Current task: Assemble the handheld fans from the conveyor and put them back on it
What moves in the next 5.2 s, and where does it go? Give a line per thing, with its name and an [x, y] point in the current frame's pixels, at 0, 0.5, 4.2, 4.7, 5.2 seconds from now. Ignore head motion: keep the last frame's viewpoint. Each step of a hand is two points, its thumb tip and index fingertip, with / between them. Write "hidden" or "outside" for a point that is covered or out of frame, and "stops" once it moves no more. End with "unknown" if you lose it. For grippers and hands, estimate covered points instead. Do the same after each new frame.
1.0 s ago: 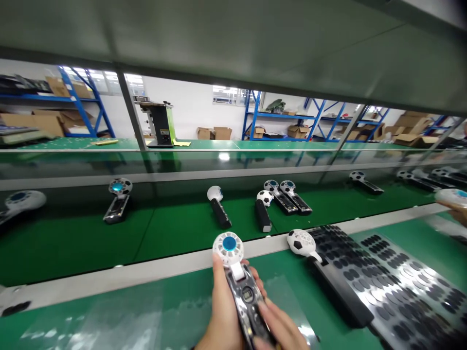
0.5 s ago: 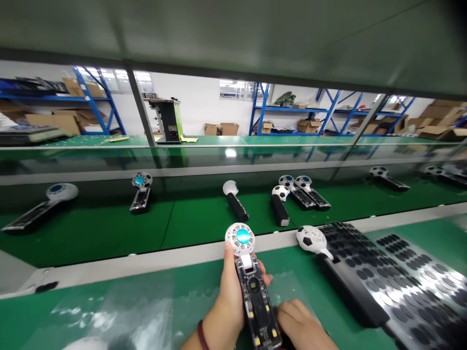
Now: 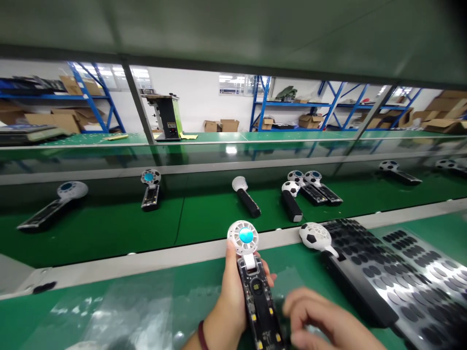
white-headed handheld fan: [254, 284] [254, 281] hidden [265, 270] [270, 275]
soccer-ball handheld fan: [306, 188] [306, 188] hidden [372, 255] [372, 255]
right hand: [289, 331]/[299, 342] [268, 283]/[268, 292] unknown

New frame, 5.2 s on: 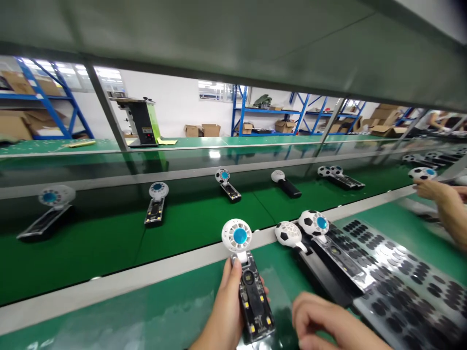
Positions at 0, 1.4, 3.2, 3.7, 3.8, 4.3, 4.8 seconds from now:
white-headed handheld fan: [248, 279] [248, 274] [301, 179] stops
soccer-ball handheld fan: [228, 184] [228, 184] [245, 230] [259, 280] [259, 280] [260, 280] [265, 278]
left hand: [238, 259]/[247, 265] [238, 262]/[242, 254] [232, 203]/[255, 222] [247, 251]/[252, 255] unknown

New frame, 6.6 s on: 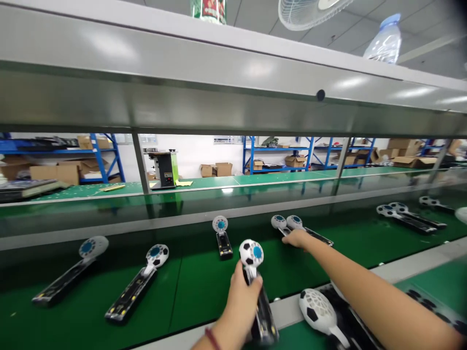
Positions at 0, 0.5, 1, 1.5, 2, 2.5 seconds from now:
soccer-ball handheld fan: [258, 290] [262, 281] [269, 268] stops
white-headed handheld fan: [285, 229] [265, 325] outside outside outside outside
left hand: [258, 273]/[243, 258] [249, 264]/[277, 289] outside outside outside outside
right hand: [283, 232]/[285, 230] outside outside outside outside outside

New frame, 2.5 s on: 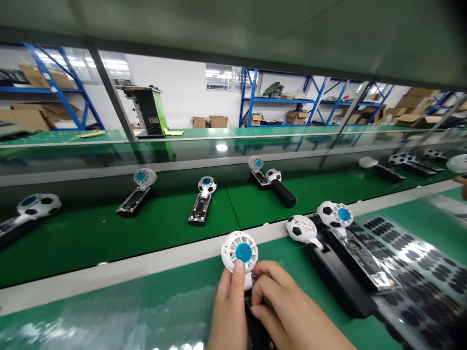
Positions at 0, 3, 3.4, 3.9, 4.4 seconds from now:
white-headed handheld fan: [249, 288] [289, 183] stops
white-headed handheld fan: [258, 171] [253, 302] [254, 304] [255, 303] [255, 295]
left hand: [241, 259]/[248, 258] [240, 262]/[250, 257] [249, 270]/[252, 257] [249, 270]/[252, 258] [237, 266]/[247, 259]
right hand: [263, 306]/[256, 313] [294, 323]/[300, 337] [268, 304]/[272, 318] [267, 304]/[267, 318] [261, 307]/[257, 282]

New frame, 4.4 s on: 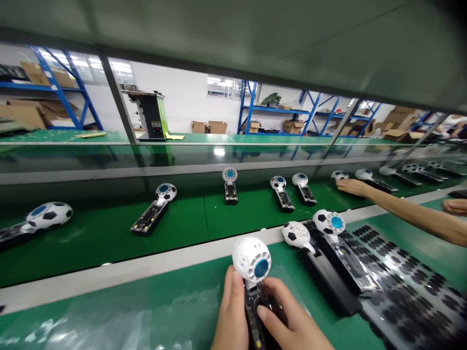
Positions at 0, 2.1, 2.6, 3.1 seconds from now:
white-headed handheld fan: [257, 290] [234, 192] stops
soccer-ball handheld fan: [282, 193] [264, 258] [240, 297] [244, 299]
left hand: [237, 268]/[245, 262] [236, 271]/[242, 254] [221, 256]/[252, 281] [234, 261]/[249, 277]
right hand: [259, 307]/[255, 284] [290, 307]/[281, 296] unknown

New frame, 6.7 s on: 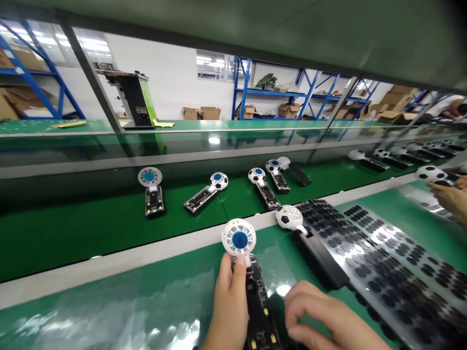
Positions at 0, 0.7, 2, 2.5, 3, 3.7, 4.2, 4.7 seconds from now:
soccer-ball handheld fan: [263, 188] [263, 188] [294, 179] [296, 180] [286, 187] [266, 292] [271, 290] [269, 287]
white-headed handheld fan: [250, 282] [252, 276] hidden hidden [178, 196] stops
right hand: [280, 314]/[286, 329] [260, 275]/[257, 290] [297, 186]/[297, 181] [306, 174]/[308, 174] [299, 220]/[296, 209] [329, 349]/outside [285, 300]/[284, 309] [276, 301]/[274, 309]

